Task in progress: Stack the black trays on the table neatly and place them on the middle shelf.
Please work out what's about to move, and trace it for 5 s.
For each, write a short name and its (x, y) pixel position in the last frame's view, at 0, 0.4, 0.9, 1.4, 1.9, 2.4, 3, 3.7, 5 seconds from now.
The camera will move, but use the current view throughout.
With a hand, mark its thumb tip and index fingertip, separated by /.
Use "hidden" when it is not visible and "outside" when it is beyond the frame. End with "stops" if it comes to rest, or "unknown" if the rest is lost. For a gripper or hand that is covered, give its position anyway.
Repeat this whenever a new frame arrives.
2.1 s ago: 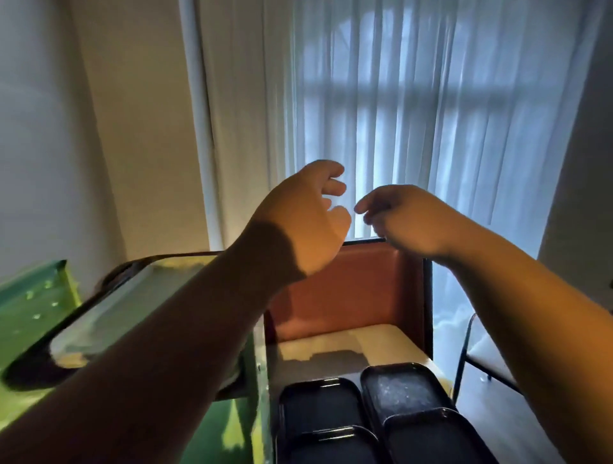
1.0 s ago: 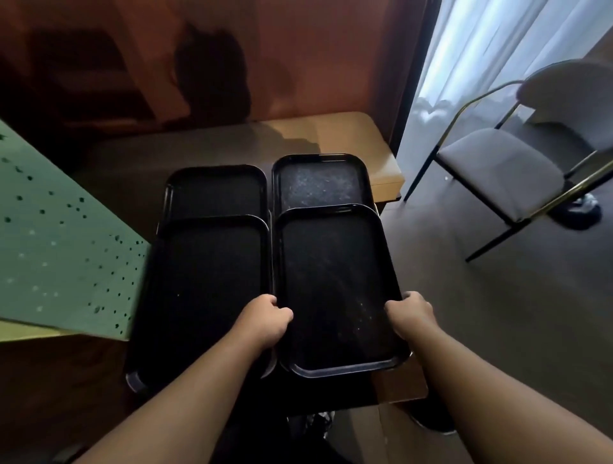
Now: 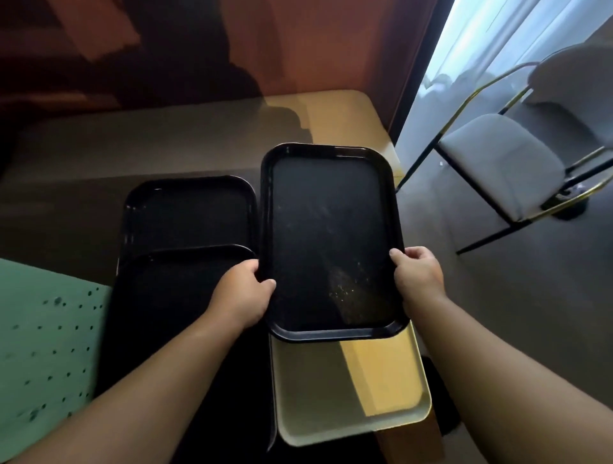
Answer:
black plastic tray: (332, 241) (331, 247) (343, 242) (278, 297) (203, 352) (195, 360) (252, 362) (321, 302) (266, 268)
black plastic tray: (177, 335) (177, 335) (177, 335) (177, 335) hidden hidden (359, 374) hidden hidden
black plastic tray: (190, 218) (190, 218) (190, 218) (190, 218) (190, 218) (190, 218) (190, 218) (190, 218) (164, 269)
left hand: (273, 281)/(274, 276) (271, 288)/(267, 287) (284, 289)/(266, 264) (184, 346)/(204, 360) (40, 459)/outside (4, 455)/(45, 454) (100, 408)/(118, 434) (231, 331)/(218, 311) (144, 330)/(112, 297)
right hand: (395, 249)/(396, 253) (383, 258)/(390, 250) (405, 237)/(405, 241) (357, 299)/(347, 298) (254, 380)/(263, 355) (252, 378)/(252, 374) (370, 405)/(349, 393) (392, 310)/(380, 304) (305, 265)/(303, 273)

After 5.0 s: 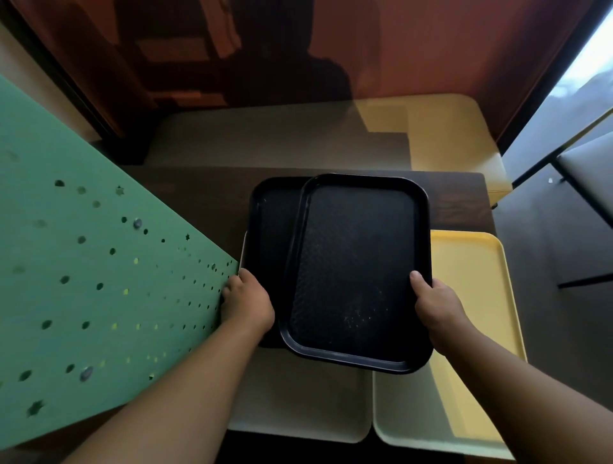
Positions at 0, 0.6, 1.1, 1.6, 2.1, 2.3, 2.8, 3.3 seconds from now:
black plastic tray: (361, 268) (348, 275) (437, 288) (607, 347) outside outside (598, 408) (609, 412)
black plastic tray: (278, 254) (276, 252) (297, 251) (367, 257) (379, 282) (381, 287) (594, 377) outside
left hand: (261, 304)/(238, 271) (247, 288)/(237, 273) (228, 255)/(224, 236) (266, 267)/(263, 248) (270, 309)/(259, 280) (265, 322)/(258, 294) (419, 352)/(431, 355) (435, 374)/(461, 382)
right hand: (414, 272)/(406, 279) (403, 287)/(397, 294) (513, 321)/(493, 323) outside outside outside outside outside

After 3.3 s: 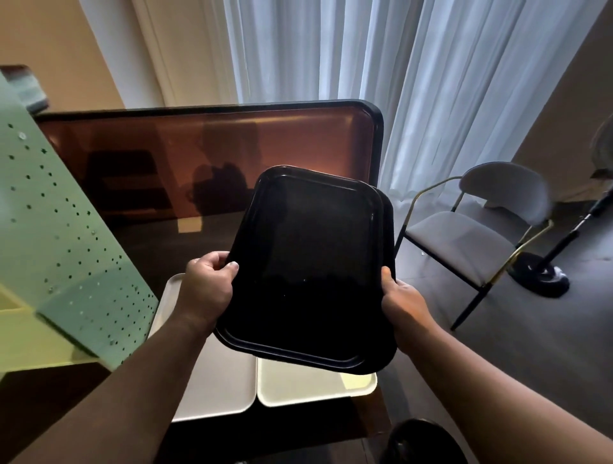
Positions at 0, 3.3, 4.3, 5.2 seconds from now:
black plastic tray: (308, 265) outside outside outside
left hand: (234, 263)/(241, 260) outside outside outside
right hand: (382, 267)/(367, 285) outside outside outside

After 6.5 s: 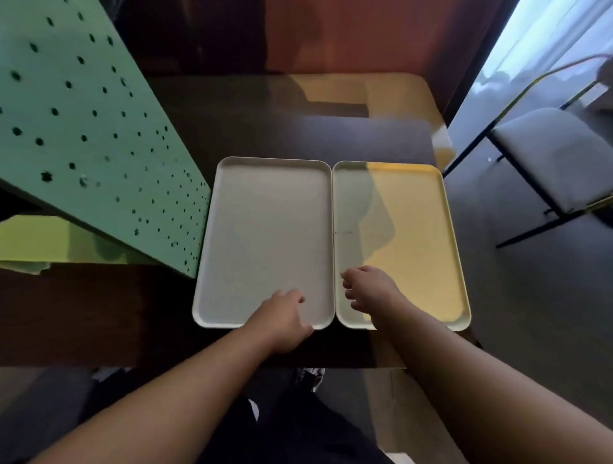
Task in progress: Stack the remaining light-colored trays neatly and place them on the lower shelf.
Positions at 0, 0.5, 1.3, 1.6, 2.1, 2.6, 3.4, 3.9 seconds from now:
off-white tray: (268, 239) (280, 237) (401, 241) (399, 244) (399, 243) (395, 243) (397, 240) (374, 202)
pale yellow tray: (397, 239) (397, 239) hidden hidden hidden hidden hidden (368, 246)
left hand: (310, 326)/(301, 300) (309, 324)/(309, 323) (332, 264)/(334, 266) (338, 270)/(337, 269) (340, 273)/(339, 269) (339, 270)/(337, 264) (336, 270)/(330, 267) (279, 206)/(281, 216)
right hand: (343, 277)/(343, 282) (333, 257)/(331, 267) (471, 273)/(460, 289) (464, 276)/(459, 280) (467, 276)/(463, 277) (462, 276)/(460, 277) (460, 283)/(460, 273) (457, 229)/(449, 234)

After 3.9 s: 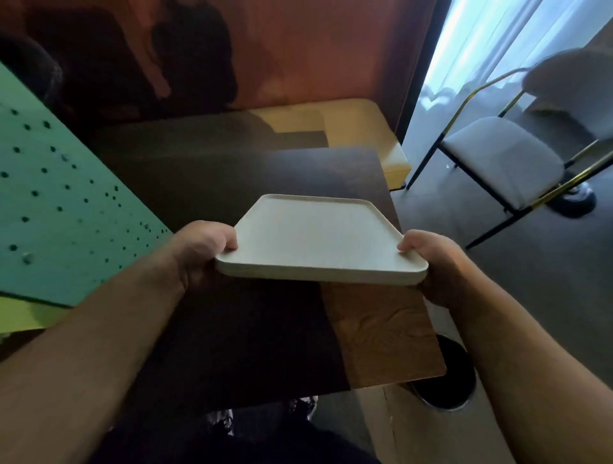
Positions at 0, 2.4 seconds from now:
off-white tray: (321, 234) outside
pale yellow tray: (321, 276) outside
left hand: (232, 250)/(235, 259) outside
right hand: (397, 251)/(394, 254) outside

